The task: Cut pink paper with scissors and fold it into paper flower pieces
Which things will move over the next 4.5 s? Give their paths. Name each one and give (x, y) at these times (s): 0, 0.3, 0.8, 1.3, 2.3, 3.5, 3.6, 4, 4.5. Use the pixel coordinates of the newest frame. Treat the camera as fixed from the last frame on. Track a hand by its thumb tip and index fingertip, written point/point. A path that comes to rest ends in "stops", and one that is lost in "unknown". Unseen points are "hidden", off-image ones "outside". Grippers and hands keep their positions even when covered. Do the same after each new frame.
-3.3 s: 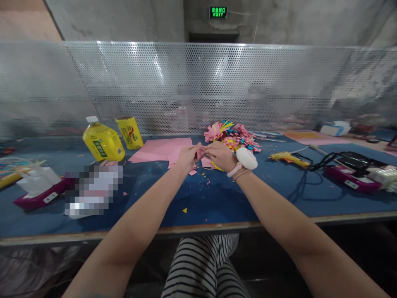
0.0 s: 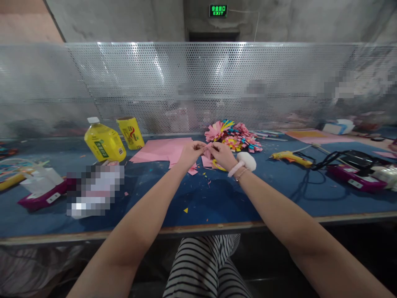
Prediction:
left hand: (208, 149)/(207, 148) (207, 153)/(207, 151) (203, 149)/(201, 149) (208, 149)/(207, 149) (207, 149)/(208, 151) (211, 150)/(209, 156) (211, 151)/(210, 156) (210, 154)/(210, 158) (208, 149)/(206, 154)
right hand: (209, 148)/(212, 155) (208, 150)/(208, 153) (208, 152)/(206, 151) (210, 147)/(211, 150) (213, 143)/(215, 146) (209, 145)/(215, 150) (210, 144)/(214, 150) (209, 145)/(211, 150) (209, 147)/(210, 146)

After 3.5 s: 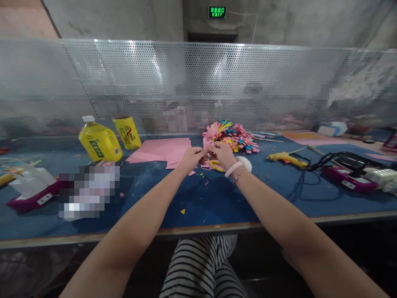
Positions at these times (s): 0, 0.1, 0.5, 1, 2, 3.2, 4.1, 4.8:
left hand: (209, 151)/(207, 157) (208, 151)/(208, 157) (208, 154)/(207, 159) (206, 149)/(204, 154) (204, 149)/(201, 150) (207, 151)/(204, 151) (205, 149)/(203, 150) (202, 145)/(202, 145)
right hand: (207, 146)/(212, 151) (208, 144)/(212, 150) (207, 146)/(209, 150) (206, 147)/(208, 147) (209, 148)/(210, 145) (210, 150)/(207, 150) (209, 149)/(207, 150) (208, 152)/(202, 150)

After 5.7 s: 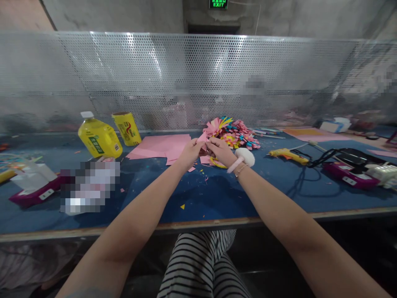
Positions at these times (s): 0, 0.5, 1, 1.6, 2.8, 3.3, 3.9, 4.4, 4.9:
small folded pink paper piece: (203, 141) (204, 149) (206, 150) (204, 141) (205, 144) stops
right hand: (206, 144)/(211, 150) (209, 148)/(213, 152) (211, 145)/(208, 147) (210, 142)/(207, 141) (210, 145)/(208, 144) (209, 145)/(209, 143) (210, 145)/(208, 145) (210, 145)/(208, 146) (209, 145)/(204, 147)

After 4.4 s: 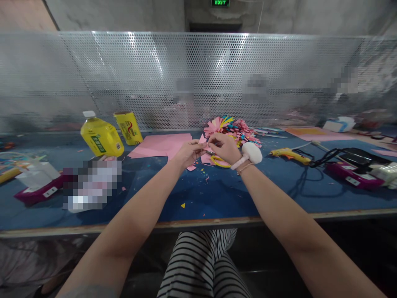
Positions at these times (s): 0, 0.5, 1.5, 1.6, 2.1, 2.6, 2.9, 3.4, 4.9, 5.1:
small folded pink paper piece: (203, 144) (202, 142) (204, 144) (205, 145) (208, 145) (208, 147) (210, 144) (200, 148) (205, 153) (205, 154)
left hand: (207, 145)/(202, 145) (204, 142)/(202, 141) (209, 145)/(203, 143) (210, 145)/(202, 144) (208, 139)/(205, 144) (209, 142)/(207, 146) (202, 140)/(203, 149) (200, 147)/(201, 150) (207, 153)/(205, 152) (206, 153)/(205, 152)
right hand: (211, 144)/(209, 145) (209, 144)/(204, 146) (206, 143)/(210, 151) (205, 144)/(211, 151) (208, 143)/(214, 148) (208, 141)/(213, 148) (211, 141)/(217, 149) (208, 151)/(199, 145) (208, 152)/(208, 149) (208, 151)/(208, 148)

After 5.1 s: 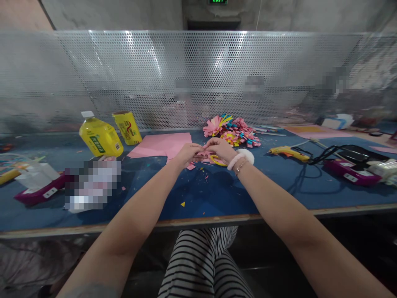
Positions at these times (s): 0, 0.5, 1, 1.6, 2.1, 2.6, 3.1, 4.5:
small folded pink paper piece: (204, 152) (204, 151) (205, 150) (205, 149) (206, 149) (206, 148) (206, 150) (200, 144)
left hand: (205, 152)/(204, 151) (203, 150)/(203, 148) (206, 150)/(207, 149) (206, 149)/(206, 148) (205, 148)/(206, 147) (205, 149)/(204, 146) (205, 149)/(205, 148) (198, 143)/(196, 145)

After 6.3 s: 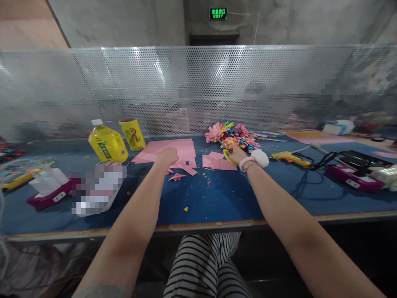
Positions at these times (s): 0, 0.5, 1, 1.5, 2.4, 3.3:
cut pink paper sheet: (218, 161) (218, 161) (218, 161) (216, 161) (205, 148) (205, 155)
left hand: (174, 157)/(176, 154) (177, 161)/(175, 156) (177, 162)/(174, 151) (175, 162)/(177, 152) (198, 149)/(195, 142) (194, 148)/(194, 151)
right hand: (224, 154)/(229, 151) (225, 158)/(230, 154) (223, 156)/(219, 154) (222, 157)/(218, 158) (213, 145)/(212, 145) (212, 153)/(212, 149)

